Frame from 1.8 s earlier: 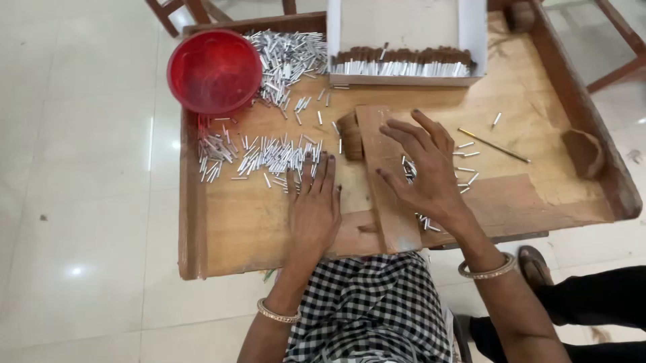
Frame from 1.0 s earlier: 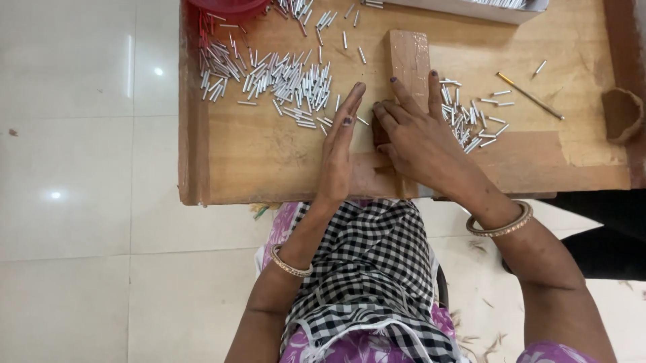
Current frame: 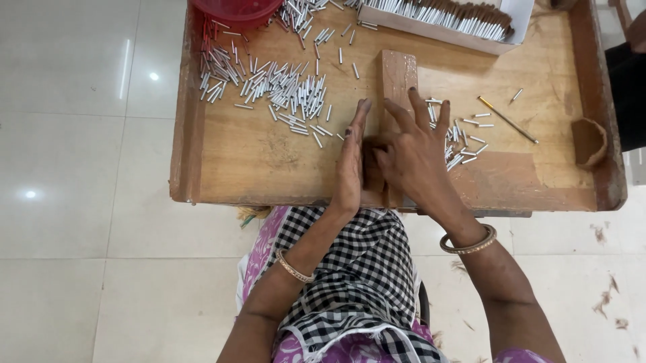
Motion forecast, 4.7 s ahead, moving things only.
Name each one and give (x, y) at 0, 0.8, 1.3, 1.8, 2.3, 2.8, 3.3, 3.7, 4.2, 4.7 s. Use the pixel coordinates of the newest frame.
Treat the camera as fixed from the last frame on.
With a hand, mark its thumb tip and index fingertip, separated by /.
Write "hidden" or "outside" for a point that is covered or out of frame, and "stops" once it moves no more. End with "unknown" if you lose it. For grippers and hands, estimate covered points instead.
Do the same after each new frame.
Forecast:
bundle of brown bristles: (372, 163) (386, 151) (386, 149) (392, 154) (386, 155) (384, 149) (383, 150) (384, 152) (393, 152) (393, 152)
left hand: (349, 131)/(364, 103) (356, 127)/(371, 99) (360, 125)/(376, 101) (367, 129)/(383, 104) (352, 140)/(368, 110) (354, 144)/(371, 111) (379, 184)/(385, 157) (382, 184)/(379, 167) (385, 175)/(382, 136) (364, 154)/(370, 131)
right hand: (383, 153)/(379, 143) (394, 187)/(397, 172) (387, 187)/(403, 140) (386, 200)/(397, 156) (383, 201)/(388, 162) (394, 176)/(394, 163) (394, 175)/(389, 158) (394, 180)/(393, 164) (424, 200)/(430, 187) (420, 201)/(425, 191)

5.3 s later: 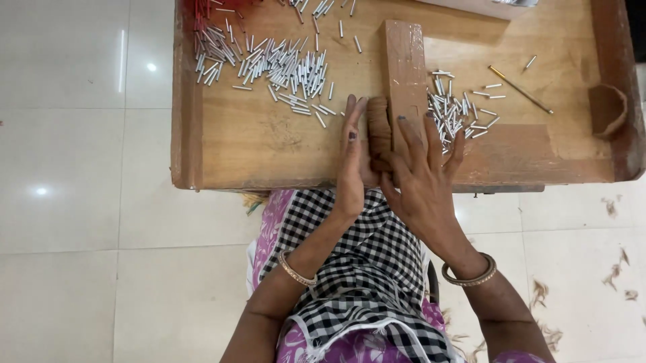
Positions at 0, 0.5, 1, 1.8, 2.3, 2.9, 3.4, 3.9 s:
bundle of brown bristles: (378, 131) (381, 142) (383, 138) (397, 123) (379, 119) stops
small tuft of brown bristles: hidden hidden hidden hidden hidden hidden (380, 160) (398, 174)
left hand: (351, 134)/(361, 100) (349, 121)/(360, 88) (358, 91)/(370, 62) (371, 135)/(389, 102) (335, 87)/(328, 47) (378, 196)/(359, 151) (374, 170)/(375, 149) (379, 165)/(380, 146)
right hand: (386, 180)/(389, 166) (392, 157)/(390, 139) (389, 128)/(383, 112) (397, 182)/(404, 170) (391, 175)/(398, 162) (388, 168)/(390, 156) (383, 164)/(388, 157) (405, 174)/(409, 172)

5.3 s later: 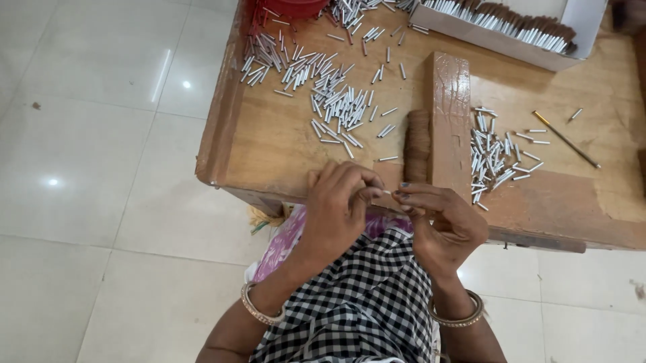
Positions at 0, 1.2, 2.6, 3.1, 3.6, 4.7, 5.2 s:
small silver ferrule tube: (388, 158) (388, 158) (388, 158) (388, 158) (388, 158) (429, 211) (418, 200)
small tuft of brown bristles: hidden hidden (411, 187) (420, 207) (425, 208) (429, 211) (421, 205)
left hand: (372, 187)/(372, 184) (377, 195)/(382, 189) (403, 193)/(404, 178) (405, 195)/(416, 177) (418, 207)/(416, 204) (417, 207)/(415, 205) (394, 195)/(398, 193)
right hand: (413, 203)/(409, 196) (413, 205)/(403, 189) (414, 192)/(418, 188) (426, 211)/(436, 209) (452, 203)/(442, 200) (444, 213)/(442, 208) (431, 210)/(428, 190)

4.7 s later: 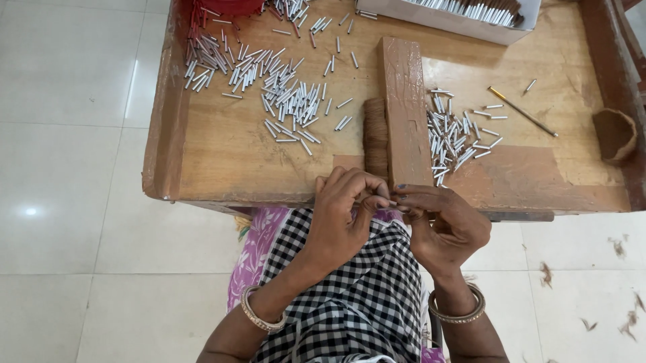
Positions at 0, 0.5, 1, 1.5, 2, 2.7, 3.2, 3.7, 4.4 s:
small silver ferrule tube: (392, 203) (379, 193) (375, 196) (389, 207) hidden hidden hidden hidden hidden
small tuft of brown bristles: (398, 201) (386, 196) (383, 198) hidden hidden hidden hidden hidden hidden
small tuft of brown bristles: hidden hidden hidden hidden (374, 177) (390, 192) (386, 198) (380, 192) (376, 202)
left hand: (384, 199)/(382, 197) (360, 189)/(363, 186) (348, 195)/(356, 191) (373, 212)/(371, 212) (361, 193)/(361, 160) (378, 188)/(380, 179) (365, 195)/(378, 193) (330, 166)/(327, 159) (357, 201)/(357, 199)
right hand: (413, 200)/(409, 196) (397, 200)/(390, 180) (395, 201)/(392, 178) (420, 205)/(409, 206) (378, 181)/(382, 179) (391, 200)/(402, 192) (412, 190)/(399, 192) (399, 191)/(386, 186) (390, 198)/(386, 197)

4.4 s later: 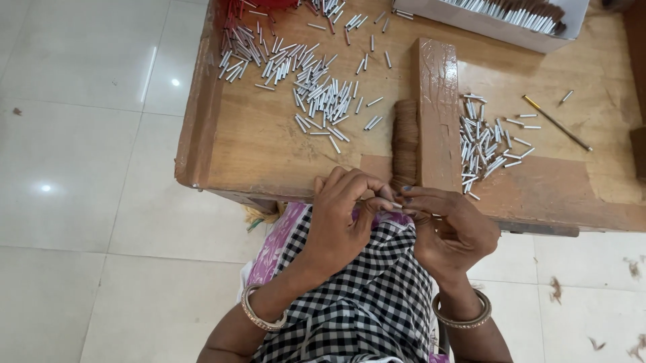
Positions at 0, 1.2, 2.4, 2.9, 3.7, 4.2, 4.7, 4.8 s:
small silver ferrule tube: (397, 205) (379, 202) (398, 212) (393, 217) (397, 226) hidden hidden hidden
small tuft of brown bristles: (403, 203) (385, 205) hidden hidden hidden hidden hidden hidden
left hand: (383, 200)/(384, 198) (369, 201)/(372, 196) (367, 205)/(377, 207) (375, 207)/(383, 209) (372, 215)/(388, 216) (395, 210)/(383, 164) (393, 189)/(396, 167) (394, 189)/(397, 169)
right hand: (417, 200)/(414, 199) (392, 199)/(391, 196) (400, 217)/(408, 200) (406, 217)/(403, 213) (410, 222)/(409, 221) (440, 190)/(444, 181) (407, 183)/(412, 181) (407, 183)/(412, 180)

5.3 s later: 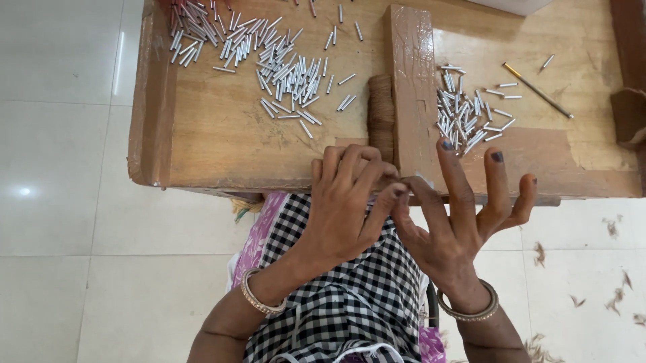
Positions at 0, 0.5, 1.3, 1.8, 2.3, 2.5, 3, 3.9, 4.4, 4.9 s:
small silver ferrule tube: hidden hidden (360, 167) (387, 196) (373, 192) (371, 191) (367, 186) (378, 203) (382, 212) hidden
small tuft of brown bristles: (402, 187) (397, 197) (382, 179) (396, 194) (380, 192) (377, 192) hidden hidden hidden hidden
left hand: (398, 188)/(391, 171) (384, 198)/(394, 195) (351, 167)/(348, 159) (372, 193)/(370, 187) (354, 186)/(361, 183) (359, 188)/(362, 182) (345, 191)/(355, 181) (360, 197)/(366, 200) (362, 208)/(373, 211) (370, 190)/(361, 143)
right hand: (408, 191)/(415, 185) (423, 186)/(414, 188) (405, 188)/(400, 187) (417, 192)/(408, 191) (397, 197)/(387, 185) (396, 196)/(380, 181) (389, 202)/(386, 197) (396, 203)/(391, 198) (405, 206)/(396, 212) (386, 163)/(387, 157)

